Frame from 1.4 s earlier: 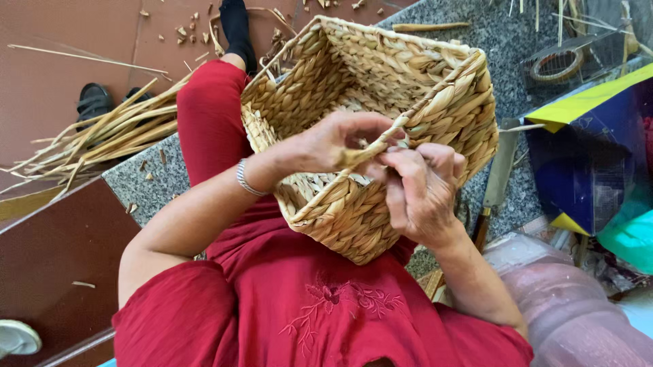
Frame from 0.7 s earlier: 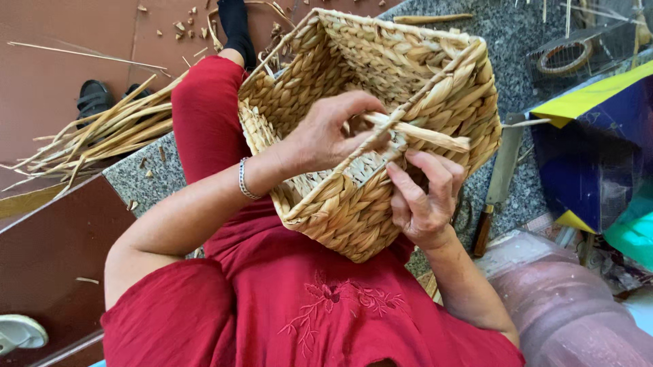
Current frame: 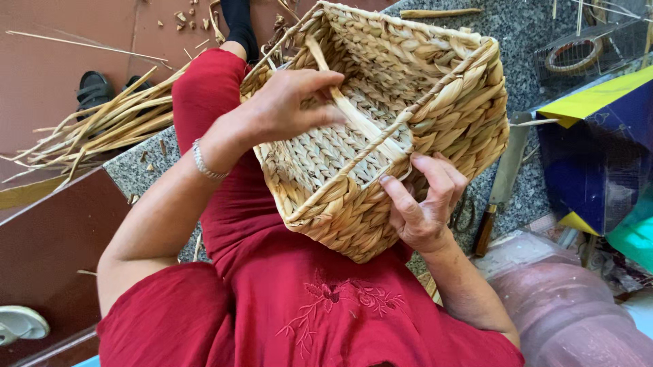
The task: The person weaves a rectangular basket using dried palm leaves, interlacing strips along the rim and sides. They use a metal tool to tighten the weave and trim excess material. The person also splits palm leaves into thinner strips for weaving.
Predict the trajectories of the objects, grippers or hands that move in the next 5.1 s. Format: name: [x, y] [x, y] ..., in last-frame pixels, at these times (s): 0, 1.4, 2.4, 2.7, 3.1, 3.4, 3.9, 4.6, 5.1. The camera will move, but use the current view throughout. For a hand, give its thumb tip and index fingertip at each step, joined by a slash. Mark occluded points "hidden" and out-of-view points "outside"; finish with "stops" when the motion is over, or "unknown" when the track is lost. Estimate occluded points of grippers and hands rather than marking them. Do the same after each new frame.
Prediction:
woven rectangular basket: [375, 126] [371, 126] [370, 128] [375, 131] [373, 136] [372, 133] [369, 139] [374, 127] [376, 126]
flat dried palm leaf strip: [350, 110] [380, 134] [414, 214] [402, 229] [391, 233] [398, 230] [404, 89] [369, 127] [338, 122]
left hand: [339, 119]/[342, 82] [385, 163]/[396, 151] [377, 161]/[391, 140] [373, 153]/[391, 133] [369, 200]/[381, 144] [370, 197]/[382, 162] [352, 169]/[374, 149] [340, 136]/[358, 122] [329, 98]/[331, 90]
right hand: [392, 183]/[384, 180] [394, 185]/[388, 183] [466, 260]/[472, 258] [471, 292]/[450, 290] [381, 215]/[395, 232] [388, 217]/[403, 235] [397, 178]/[397, 167] [378, 190]/[383, 182] [372, 199]/[380, 190]

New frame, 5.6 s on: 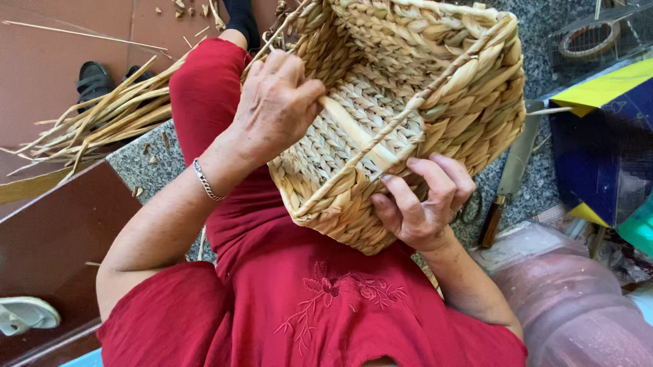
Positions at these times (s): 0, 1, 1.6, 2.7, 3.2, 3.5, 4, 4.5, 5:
woven rectangular basket: [386, 112] [381, 118] [380, 117] [378, 130] [381, 124] [379, 118] [376, 121] [376, 119] [383, 115]
flat dried palm leaf strip: [345, 122] [368, 144] [378, 140] [393, 230] [391, 227] [389, 226] [341, 125] [387, 147] [368, 161]
left hand: [324, 108]/[322, 88] [377, 167]/[380, 153] [380, 167]/[387, 155] [367, 203]/[383, 127] [362, 195]/[370, 174] [360, 192]/[370, 174] [353, 168]/[379, 134] [369, 160]/[394, 129] [329, 160]/[344, 140]
right hand: [374, 196]/[388, 178] [377, 189]/[397, 175] [387, 184]/[402, 169] [406, 301]/[419, 289] [387, 211]/[394, 225] [380, 216]/[394, 229] [396, 181]/[388, 165] [350, 198]/[377, 155] [378, 201]/[378, 192]

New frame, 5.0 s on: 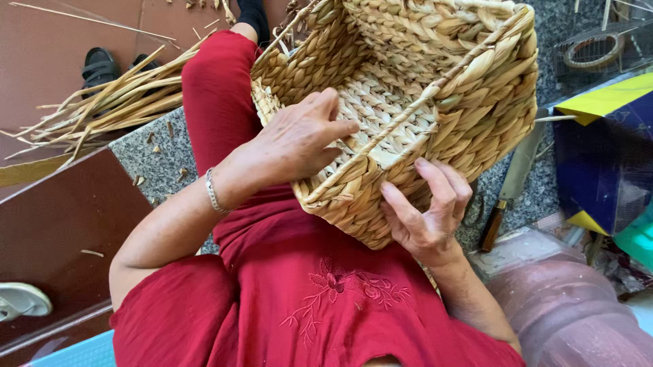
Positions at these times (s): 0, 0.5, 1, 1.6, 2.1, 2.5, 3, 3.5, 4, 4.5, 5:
flat dried palm leaf strip: [375, 155] [369, 141] [372, 143] [380, 144] [385, 211] [380, 225] [381, 225] [433, 157] [396, 144] [374, 157] [370, 147]
left hand: [336, 152]/[352, 132] [357, 146]/[373, 130] [371, 160]/[379, 143] [380, 164]/[394, 147] [359, 192]/[374, 126] [360, 188]/[385, 134] [367, 189]/[378, 161] [356, 145]/[379, 132] [397, 134]/[405, 128] [346, 157]/[367, 138] [349, 157]/[371, 136]
right hand: [384, 194]/[385, 184] [380, 195]/[383, 183] [379, 194]/[385, 182] [381, 183]/[395, 177] [400, 256]/[407, 253] [387, 268]/[394, 258] [368, 223]/[374, 214] [405, 144]/[421, 137] [401, 152]/[407, 141] [400, 194]/[384, 183] [387, 200]/[369, 195]

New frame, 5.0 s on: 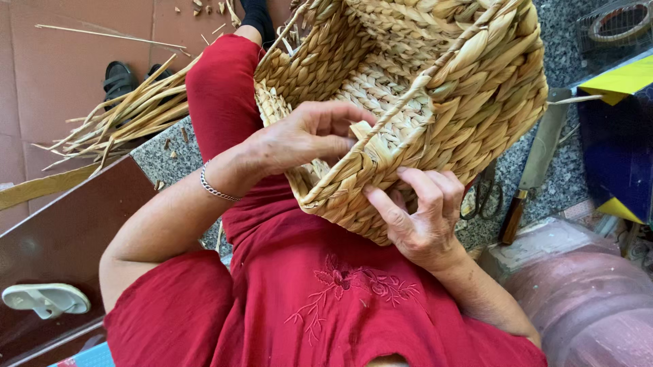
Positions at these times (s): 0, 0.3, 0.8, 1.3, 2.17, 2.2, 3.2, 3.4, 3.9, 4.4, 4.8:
flat dried palm leaf strip: [369, 141] [365, 146] [363, 151] [364, 151] [364, 151] [363, 152] [374, 157] [372, 157] [366, 149] [373, 157] [375, 173]
left hand: [348, 153]/[370, 130] [356, 167]/[370, 149] [353, 174]/[362, 162] [357, 175]/[371, 164] [361, 177]/[369, 166] [361, 177]/[369, 167] [367, 177]/[385, 164] [362, 178]/[379, 170] [358, 171]/[375, 160] [364, 178]/[380, 168] [366, 173]/[387, 138]
right hand: [389, 195]/[368, 190] [390, 194]/[370, 190] [384, 199]/[370, 190] [386, 197]/[372, 189] [382, 196]/[372, 189] [383, 196]/[372, 188] [383, 191]/[380, 190] [379, 196]/[371, 193] [380, 194]/[375, 191] [376, 204]/[385, 190] [377, 190]/[389, 191]

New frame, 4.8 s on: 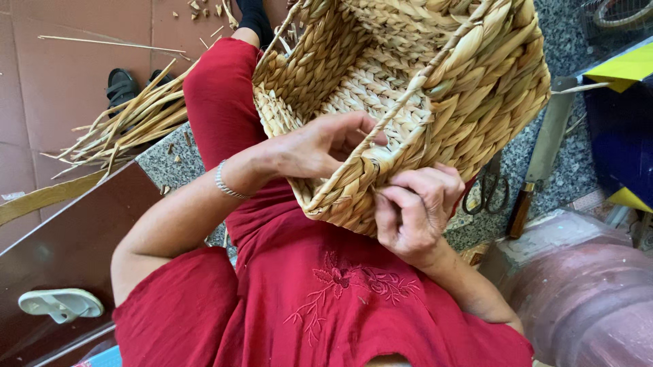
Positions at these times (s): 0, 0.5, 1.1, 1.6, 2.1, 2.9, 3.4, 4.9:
flat dried palm leaf strip: [374, 173] [367, 208] [368, 208] [363, 212] [356, 216] [378, 210] [389, 185] [391, 167]
left hand: [366, 174]/[386, 138] [362, 180]/[375, 116] [367, 176]/[382, 143] [366, 174]/[377, 147] [351, 195]/[345, 190] [358, 194]/[360, 162] [363, 177]/[376, 162] [393, 152]/[404, 142]
right hand: [377, 191]/[389, 191] [373, 228]/[380, 224] [390, 213]/[396, 205] [358, 225]/[357, 224] [351, 227]/[351, 226] [389, 226]/[400, 218] [409, 168]/[426, 159] [406, 161]/[412, 154]

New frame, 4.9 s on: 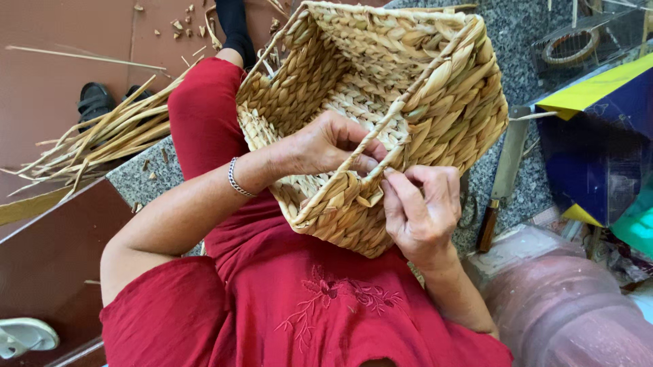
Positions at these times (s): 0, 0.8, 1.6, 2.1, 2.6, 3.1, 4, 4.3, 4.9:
woven rectangular basket: [371, 123] [370, 123] [379, 121] [380, 128] [384, 132] [380, 130] [386, 128] [383, 126] [382, 131]
flat dried palm leaf strip: [373, 185] [374, 182] [387, 156] [397, 145] [392, 141] stops
left hand: [375, 171]/[385, 161] [376, 165]/[384, 161] [385, 146]/[395, 147] [393, 142]/[394, 139] [387, 139]/[389, 141] [389, 145]/[390, 145] [383, 156]/[388, 152] [387, 153]/[390, 151] [393, 149]/[389, 154]
right hand: [387, 179]/[393, 172] [391, 174]/[403, 168] [424, 168]/[450, 151] [398, 174]/[427, 136] [402, 170]/[408, 154] [400, 163]/[417, 154] [410, 157]/[427, 152] [410, 159]/[424, 154] [401, 169]/[410, 165]

